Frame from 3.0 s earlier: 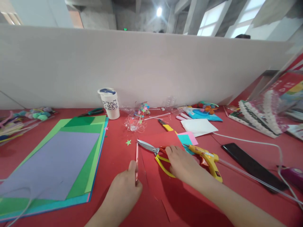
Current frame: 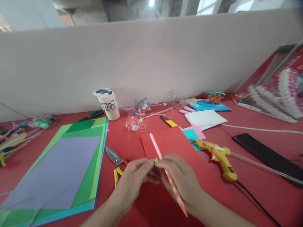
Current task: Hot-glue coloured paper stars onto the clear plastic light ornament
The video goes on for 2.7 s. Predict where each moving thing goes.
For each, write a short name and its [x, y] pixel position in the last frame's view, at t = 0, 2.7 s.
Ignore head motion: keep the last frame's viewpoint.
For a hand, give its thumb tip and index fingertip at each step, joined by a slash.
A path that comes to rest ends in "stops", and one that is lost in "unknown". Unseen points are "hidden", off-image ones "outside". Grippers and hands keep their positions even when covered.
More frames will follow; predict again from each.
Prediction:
pink patterned pencil: [167, 172] [154, 164]
small green paper star: [156, 161] [137, 144]
yellow hot glue gun: [220, 154] [225, 150]
left hand: [156, 161]/[161, 172] [143, 145]/[139, 149]
right hand: [163, 168]/[156, 170] [215, 153]/[227, 160]

